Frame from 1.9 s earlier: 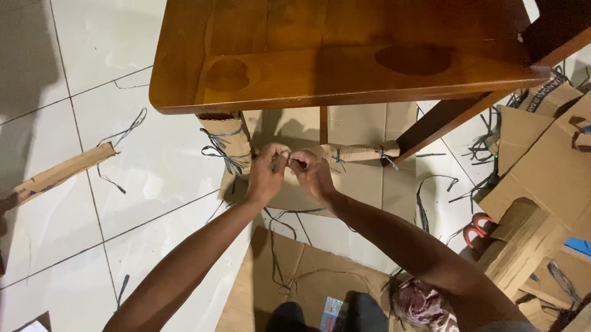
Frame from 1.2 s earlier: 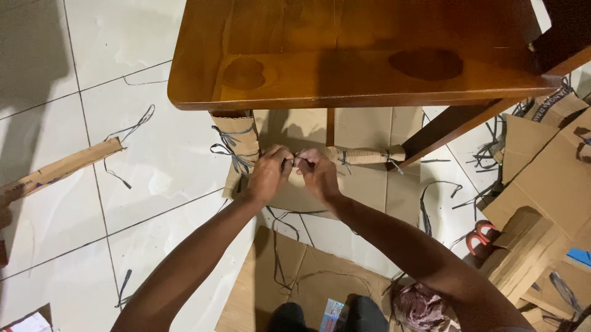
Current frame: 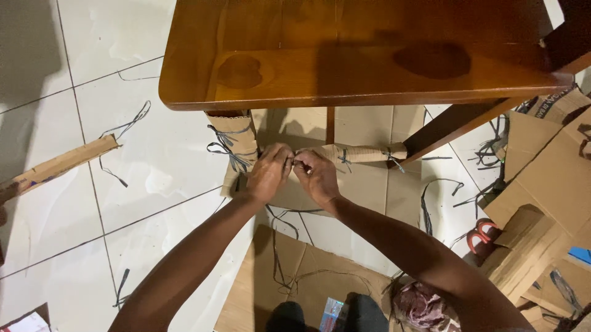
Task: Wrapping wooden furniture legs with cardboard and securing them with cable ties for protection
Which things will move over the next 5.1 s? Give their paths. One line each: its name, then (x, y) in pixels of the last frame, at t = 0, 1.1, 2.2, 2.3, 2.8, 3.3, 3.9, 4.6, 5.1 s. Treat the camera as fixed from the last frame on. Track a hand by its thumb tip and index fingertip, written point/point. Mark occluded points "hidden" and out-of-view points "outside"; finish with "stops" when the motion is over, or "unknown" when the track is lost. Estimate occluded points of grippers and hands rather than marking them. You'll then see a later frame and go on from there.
thin black plastic tie strip: (284, 221) (286, 220) (285, 223) (284, 223) (286, 222) (286, 222) (285, 223) (296, 216) (388, 230)
left hand: (291, 158)/(291, 158) (290, 162)/(289, 162) (291, 159)/(289, 157) (293, 157)/(290, 156) (291, 164)/(291, 159) (288, 165)/(290, 159) (292, 165)/(292, 159) (288, 166)/(288, 158) (284, 178)/(289, 163)
right hand: (296, 162)/(295, 159) (299, 164)/(297, 159) (302, 174)/(304, 176) (302, 175)/(303, 176) (297, 179)/(302, 178) (293, 178)/(298, 191) (297, 175)/(305, 191) (308, 203)/(318, 217) (434, 155)/(437, 154)

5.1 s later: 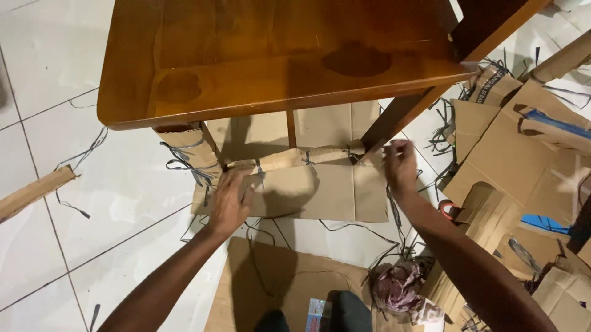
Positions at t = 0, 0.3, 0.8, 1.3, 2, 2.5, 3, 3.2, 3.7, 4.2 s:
brown wooden chair: (295, 68) (292, 70) (298, 74) (268, 53) (261, 43) (273, 48) stops
flat cardboard sheet: (295, 170) (295, 170) (292, 172) (271, 151) (264, 143) (261, 149) (275, 151) (275, 145) stops
curved cardboard sleeve: (473, 242) (473, 242) (473, 242) (473, 242) (473, 242) (473, 242) (473, 242) (473, 242) (473, 242) (498, 252)
left hand: (248, 186)/(251, 171) (234, 201)/(225, 191) (239, 184)/(219, 182) (206, 148)/(204, 153) (235, 140)/(208, 138) (234, 138)/(211, 136) (234, 143)/(206, 128) (278, 175)/(256, 151) (334, 234)/(337, 226) (354, 251)/(354, 254)
right hand: (386, 147)/(388, 145) (390, 128)/(397, 109) (377, 114)/(383, 111) (351, 116)/(358, 105) (328, 116)/(342, 110) (323, 147)/(337, 134) (312, 175)/(320, 149) (318, 190)/(322, 166) (374, 262)/(371, 253) (472, 273)/(468, 266)

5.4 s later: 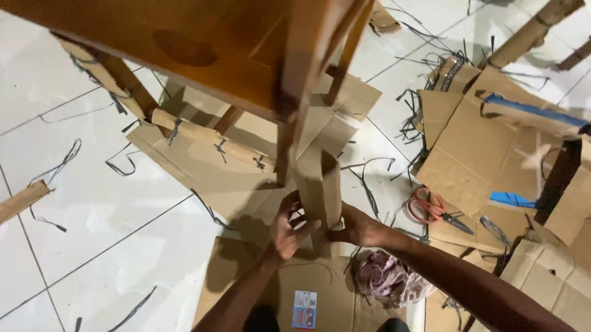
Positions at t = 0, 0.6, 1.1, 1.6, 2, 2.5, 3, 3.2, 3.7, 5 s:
curved cardboard sleeve: (319, 192) (280, 160) (285, 144) (284, 147) (284, 147) (280, 149) (283, 148) (286, 147) (286, 150) (284, 151)
left hand: (325, 224)/(306, 190) (296, 183)/(263, 156) (303, 159)/(284, 150) (290, 158)/(266, 154) (302, 159)/(274, 143) (292, 161)/(257, 144) (310, 144)/(289, 121) (303, 150)/(304, 145) (307, 151)/(302, 133) (292, 166)/(264, 123)
right hand: (319, 243)/(313, 209) (283, 193)/(300, 158) (281, 173)/(295, 130) (282, 168)/(298, 138) (287, 179)/(299, 133) (280, 169)/(292, 132) (278, 170)/(289, 151) (279, 166)/(291, 149) (284, 163)/(290, 155) (274, 188)/(289, 157)

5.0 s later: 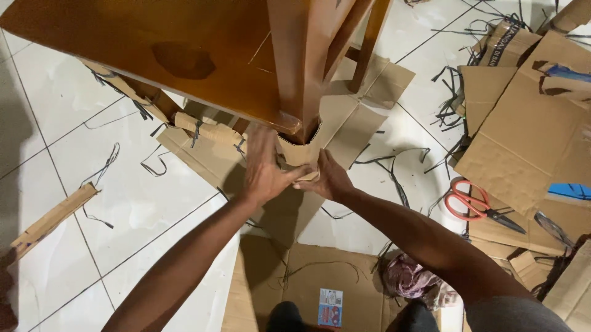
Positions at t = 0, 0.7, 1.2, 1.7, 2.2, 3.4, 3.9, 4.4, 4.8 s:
curved cardboard sleeve: (299, 155) (302, 158) (305, 162) (321, 169) (321, 170) (303, 154) stops
left hand: (309, 169)/(278, 125) (318, 173)/(311, 147) (312, 180)/(293, 149) (306, 194)/(293, 178) (296, 193)/(290, 197) (280, 161)/(278, 155) (312, 164)/(302, 153) (286, 146)/(303, 138) (323, 162)/(282, 127)
right hand: (294, 189)/(310, 155) (297, 185)/(309, 157) (317, 195)/(327, 167) (357, 205)/(359, 195) (357, 202)/(359, 193) (278, 153)/(308, 110) (282, 152)/(300, 114) (270, 171)/(286, 100) (282, 158)/(288, 118)

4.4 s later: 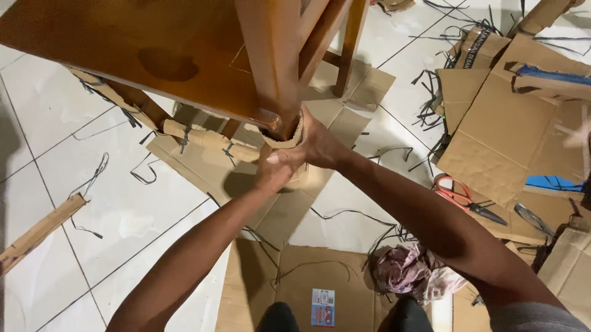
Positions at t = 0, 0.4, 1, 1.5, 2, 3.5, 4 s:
black plastic tie strip: hidden hidden hidden hidden hidden (474, 253) (370, 225)
left hand: (271, 146)/(288, 138) (307, 160)/(267, 128) (280, 150)/(286, 135) (304, 144)/(299, 131) (292, 149)/(267, 134) (320, 227)/(317, 216) (397, 234)/(400, 231)
right hand: (255, 167)/(268, 101) (267, 156)/(272, 119) (269, 155)/(278, 112) (335, 149)/(333, 129) (386, 223)/(386, 205) (482, 280)/(479, 288) (385, 252)/(388, 246)

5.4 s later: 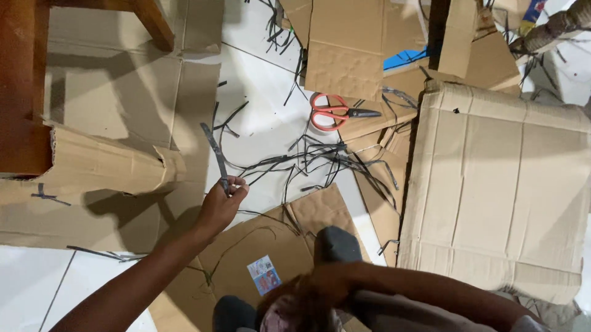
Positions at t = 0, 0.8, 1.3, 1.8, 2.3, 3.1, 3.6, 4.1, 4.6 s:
curved cardboard sleeve: (111, 164) (111, 164) (111, 164) (111, 164) (111, 164) (98, 161) (96, 162) (91, 174) (100, 166)
black plastic tie strip: (231, 184) (267, 154) (267, 146) (216, 178) (152, 80) (86, 160) (9, 188) (28, 186) (75, 192)
left hand: (244, 187)/(242, 191) (232, 191)/(235, 187) (252, 175)/(253, 162) (220, 175)/(239, 176) (149, 191)/(104, 188) (126, 150)/(86, 122) (117, 178)/(90, 154) (21, 179)/(41, 165) (73, 215)/(102, 208)
right hand: (319, 291)/(305, 285) (324, 123)/(328, 131) (268, 143)/(281, 158) (235, 173)/(231, 170) (158, 87)/(165, 101) (64, 199)/(64, 155) (68, 209)/(53, 182) (54, 212)/(40, 175) (86, 185)/(93, 151)

